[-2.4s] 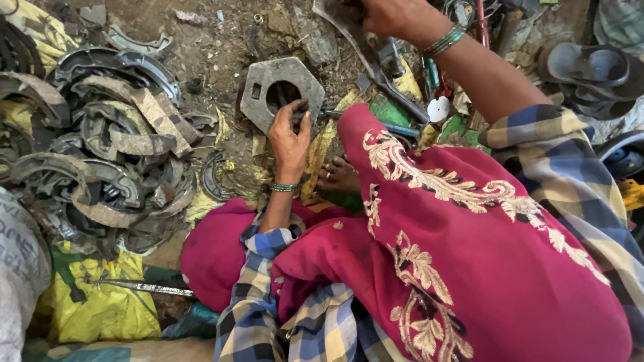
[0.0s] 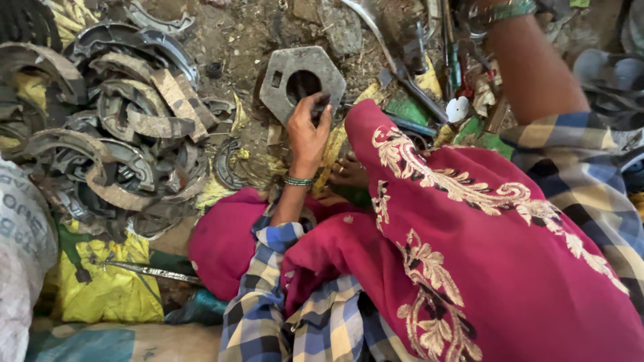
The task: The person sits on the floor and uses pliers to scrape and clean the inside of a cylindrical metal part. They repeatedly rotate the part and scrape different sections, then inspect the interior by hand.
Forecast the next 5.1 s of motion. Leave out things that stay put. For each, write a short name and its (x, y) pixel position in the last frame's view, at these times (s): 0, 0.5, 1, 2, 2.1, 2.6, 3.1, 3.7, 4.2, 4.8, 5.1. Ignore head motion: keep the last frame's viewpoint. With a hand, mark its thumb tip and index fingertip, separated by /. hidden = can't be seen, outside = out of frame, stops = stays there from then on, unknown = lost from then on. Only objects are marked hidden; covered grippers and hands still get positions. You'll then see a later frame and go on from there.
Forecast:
grooved metal piston: hidden hidden hidden (370, 80) (370, 76) (365, 64) (356, 79) (344, 82) (342, 69) (364, 67) (360, 80)
small dark metal pin: (319, 105) (327, 109) (317, 89) (352, 98) (357, 100) (297, 96) (297, 92) (301, 86) (299, 87) hidden hidden
left hand: (328, 105)/(322, 93) (334, 110)/(329, 98) (334, 95)/(317, 79) (349, 103)/(353, 88) (356, 106)/(356, 92) (292, 73)/(287, 63) (290, 70)/(284, 59) (300, 70)/(296, 60) (299, 70)/(296, 60) (362, 102)/(352, 84) (361, 98)/(354, 96)

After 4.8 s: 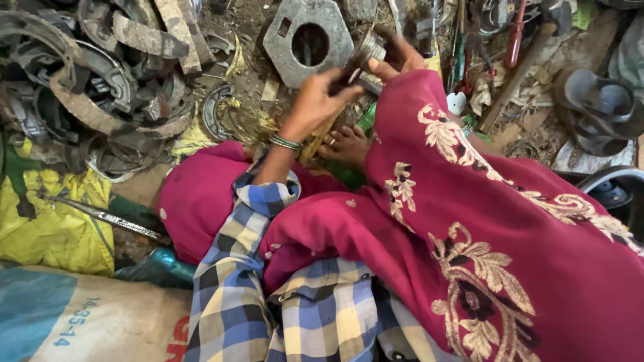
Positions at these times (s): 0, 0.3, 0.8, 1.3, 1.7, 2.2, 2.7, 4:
grooved metal piston: (368, 52) (362, 65) (366, 61) (340, 82) (338, 78) (343, 77) (344, 76) hidden
left hand: (361, 86)/(354, 67) (361, 82)/(354, 80) (366, 82)/(355, 85) (254, 17)/(278, 47) (256, 16)/(280, 40) (263, 19)/(295, 39) (264, 21)/(296, 40) (365, 97)/(359, 96)
right hand: (366, 81)/(385, 30) (368, 84)/(386, 42) (357, 71)/(373, 38) (344, 85)/(340, 38) (339, 87)/(341, 61) (337, 93)/(343, 43) (338, 92)/(349, 44) unknown

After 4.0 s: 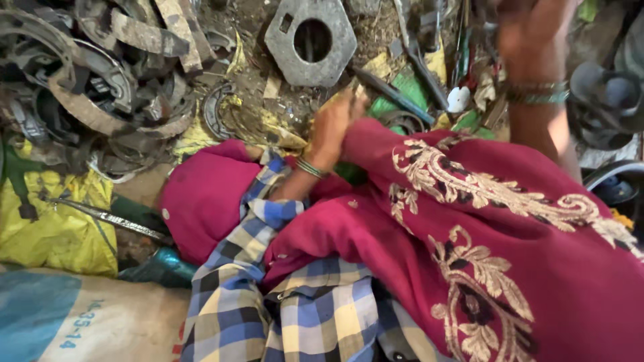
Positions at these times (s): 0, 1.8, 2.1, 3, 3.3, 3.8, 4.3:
grooved metal piston: hidden (381, 50) (376, 67) (374, 72) (375, 75) (376, 74) (380, 60)

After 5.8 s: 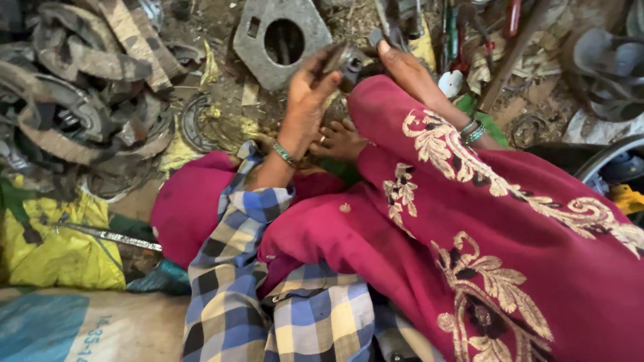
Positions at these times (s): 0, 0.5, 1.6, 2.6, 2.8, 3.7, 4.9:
grooved metal piston: (351, 64) (309, 53) (300, 35) (359, 70) (319, 46) (308, 33) (312, 31)
long thin screwdriver: hidden hidden (375, 59) (390, 29) (384, 52) (380, 62) (384, 62)
left hand: (339, 69)/(338, 40) (301, 49)/(302, 27) (301, 50)/(290, 16) (358, 91)/(343, 47) (324, 63)/(309, 26) (315, 61)/(293, 14) (319, 58)/(299, 14)
right hand: (384, 49)/(370, 51) (433, 21)/outside (322, 149)/(308, 145) (425, 70)/(423, 46) (422, 83)/(413, 51) (418, 95)/(402, 58) (420, 95)/(406, 58)

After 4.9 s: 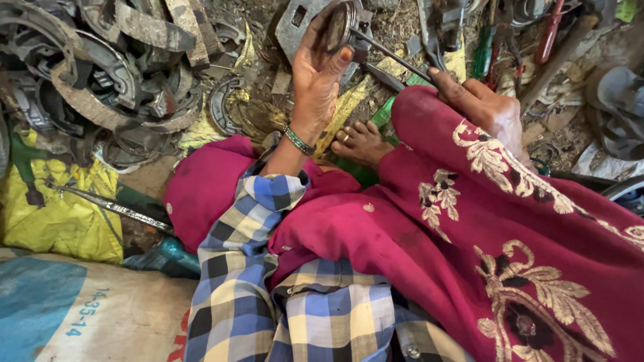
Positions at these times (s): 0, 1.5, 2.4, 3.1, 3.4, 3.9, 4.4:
grooved metal piston: (345, 28) (346, 29) (372, 56) (345, 30) (346, 34) (363, 52) (352, 38)
long thin screwdriver: (413, 68) (413, 70) (419, 48) (408, 73) (408, 72) (418, 49) (413, 66)
left hand: (349, 56)/(333, 9) (348, 59)/(335, 10) (385, 86)/(369, 33) (349, 58)/(332, 6) (353, 60)/(337, 14) (375, 81)/(364, 32) (355, 70)/(338, 11)
right hand: (443, 106)/(436, 67) (443, 109)/(436, 68) (446, 90)/(447, 53) (442, 111)/(431, 71) (444, 110)/(430, 70) (398, 109)/(388, 83) (334, 147)/(324, 142)

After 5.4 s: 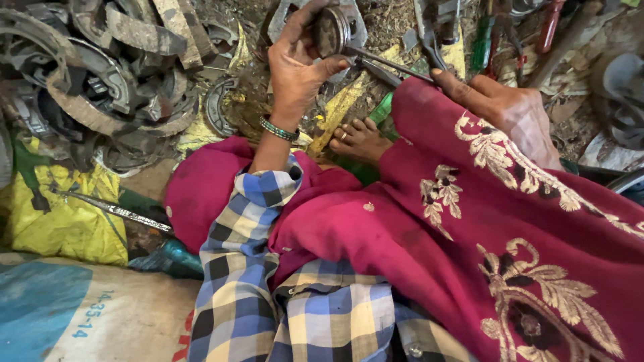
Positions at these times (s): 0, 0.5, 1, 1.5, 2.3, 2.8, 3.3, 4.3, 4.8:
grooved metal piston: (335, 31) (332, 40) (311, 23) (330, 26) (352, 32) (350, 35) (315, 22) (313, 29) (307, 31)
long thin screwdriver: (413, 72) (402, 83) (397, 73) (391, 63) (395, 37) (398, 13) (401, 70) (390, 74) (381, 66)
left hand: (348, 64)/(323, 4) (346, 61)/(324, 15) (298, 46)/outside (314, 37)/outside (358, 56)/(329, 9) (353, 65)/(336, 4) (329, 44)/outside (329, 61)/(306, 13) (333, 56)/(302, 18)
right hand: (338, 148)/(326, 145) (334, 149)/(322, 146) (329, 144)/(319, 140) (333, 143)/(324, 140) (390, 19)/(377, 37) (369, 33)/(362, 4) (423, 82)/(413, 59) (418, 96)/(408, 72) (410, 91)/(397, 63)

